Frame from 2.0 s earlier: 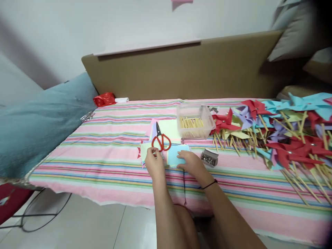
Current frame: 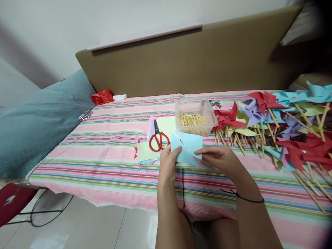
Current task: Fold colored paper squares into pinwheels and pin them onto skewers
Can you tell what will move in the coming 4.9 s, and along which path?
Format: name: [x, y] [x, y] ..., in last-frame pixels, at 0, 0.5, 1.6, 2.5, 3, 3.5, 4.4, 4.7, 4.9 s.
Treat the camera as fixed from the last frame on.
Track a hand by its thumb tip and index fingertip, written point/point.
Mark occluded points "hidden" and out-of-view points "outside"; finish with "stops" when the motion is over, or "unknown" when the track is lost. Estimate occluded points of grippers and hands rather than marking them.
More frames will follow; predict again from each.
light blue pinwheel paper: [187, 148] [189, 145] [184, 144] [190, 161] [193, 160] [193, 159] [191, 156] [193, 160] [194, 164]
left hand: [184, 145]/[184, 144] [188, 146]/[187, 142] [187, 144]/[178, 140] [182, 146]/[180, 144] [192, 156]/[187, 149] [194, 154]/[189, 153] [194, 152]/[188, 151] [195, 154]/[189, 150] [190, 153]/[187, 151]
right hand: [199, 156]/[196, 155] [194, 148]/[199, 144] [193, 145]/[207, 132] [193, 162]/[194, 143] [195, 159]/[196, 140] [195, 158]/[197, 139] [195, 155]/[198, 136] [196, 158]/[198, 138] [199, 164]/[198, 141]

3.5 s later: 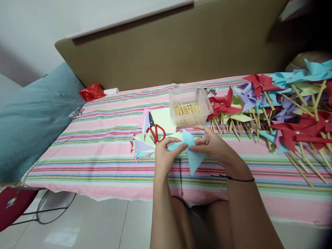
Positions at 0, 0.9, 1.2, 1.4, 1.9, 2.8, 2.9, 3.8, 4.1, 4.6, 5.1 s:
light blue pinwheel paper: [189, 149] [188, 146] [190, 150] [191, 154] [190, 152] [189, 148] [188, 146] [171, 132] [175, 130] [183, 129] [185, 128]
left hand: [188, 144]/[183, 143] [188, 142]/[182, 141] [189, 144]/[183, 140] [184, 143]/[181, 142] [190, 150]/[177, 144] [189, 144]/[173, 141] [187, 142]/[170, 140] [167, 132]/[159, 137] [170, 130]/[161, 136] [179, 130]/[165, 136] [181, 131]/[165, 136]
right hand: [190, 147]/[192, 129] [189, 144]/[192, 126] [190, 147]/[193, 128] [193, 153]/[192, 131] [191, 150]/[192, 129] [189, 141]/[197, 121] [189, 139]/[197, 121] [193, 138]/[187, 129] [183, 140]/[181, 138] [186, 132]/[189, 133] [187, 131]/[205, 119]

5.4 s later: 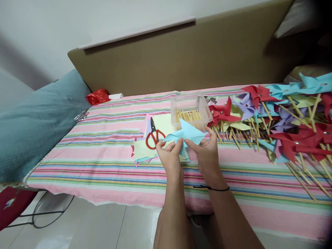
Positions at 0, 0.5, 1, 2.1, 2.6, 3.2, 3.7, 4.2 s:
light blue pinwheel paper: [186, 136] [182, 138] [184, 147] [183, 146] [184, 146] [187, 147] stops
left hand: [182, 137]/[165, 140] [177, 139]/[161, 142] [181, 146]/[163, 140] [183, 147]/[165, 141] [185, 147]/[165, 141] [187, 148]/[171, 139] stops
right hand: [186, 138]/[204, 127] [196, 134]/[201, 127] [195, 148]/[193, 149] [184, 148]/[196, 130] [185, 148]/[196, 128] [187, 147]/[198, 130] stops

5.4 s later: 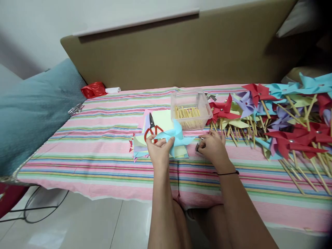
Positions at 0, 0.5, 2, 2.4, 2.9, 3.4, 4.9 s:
right hand: [203, 147]/[201, 152] [221, 154]/[220, 158] unknown

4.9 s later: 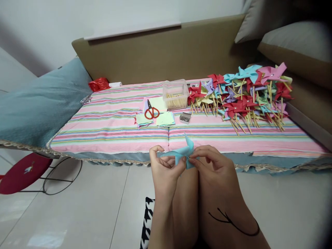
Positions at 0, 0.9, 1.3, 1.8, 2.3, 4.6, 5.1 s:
light blue pinwheel paper: [185, 153] [188, 155] [190, 156] [189, 159] [189, 160] hidden [158, 148]
left hand: [185, 156]/[164, 152] [186, 157]/[166, 150] [189, 157]/[169, 146] [190, 159]/[171, 148] [192, 159]/[171, 149] unknown
right hand: [191, 158]/[191, 159] [190, 159]/[201, 139] stops

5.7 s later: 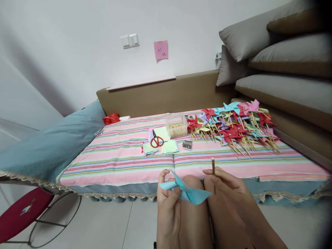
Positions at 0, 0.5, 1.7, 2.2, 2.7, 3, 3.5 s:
light blue pinwheel paper: [184, 190] [183, 206] [183, 189] [187, 196] [188, 198] stops
wooden skewer: [214, 174] [210, 180] [188, 186] [193, 190] [194, 193] stops
left hand: [179, 185]/[167, 171] [178, 189]/[168, 175] [172, 174]/[167, 173] [175, 177]/[170, 175] [178, 181]/[170, 177] stops
right hand: [210, 176]/[204, 171] [213, 189]/[206, 182] [193, 185]/[196, 199] [198, 192]/[197, 203] [201, 195]/[201, 207] [200, 196]/[198, 203] [199, 195]/[197, 201]

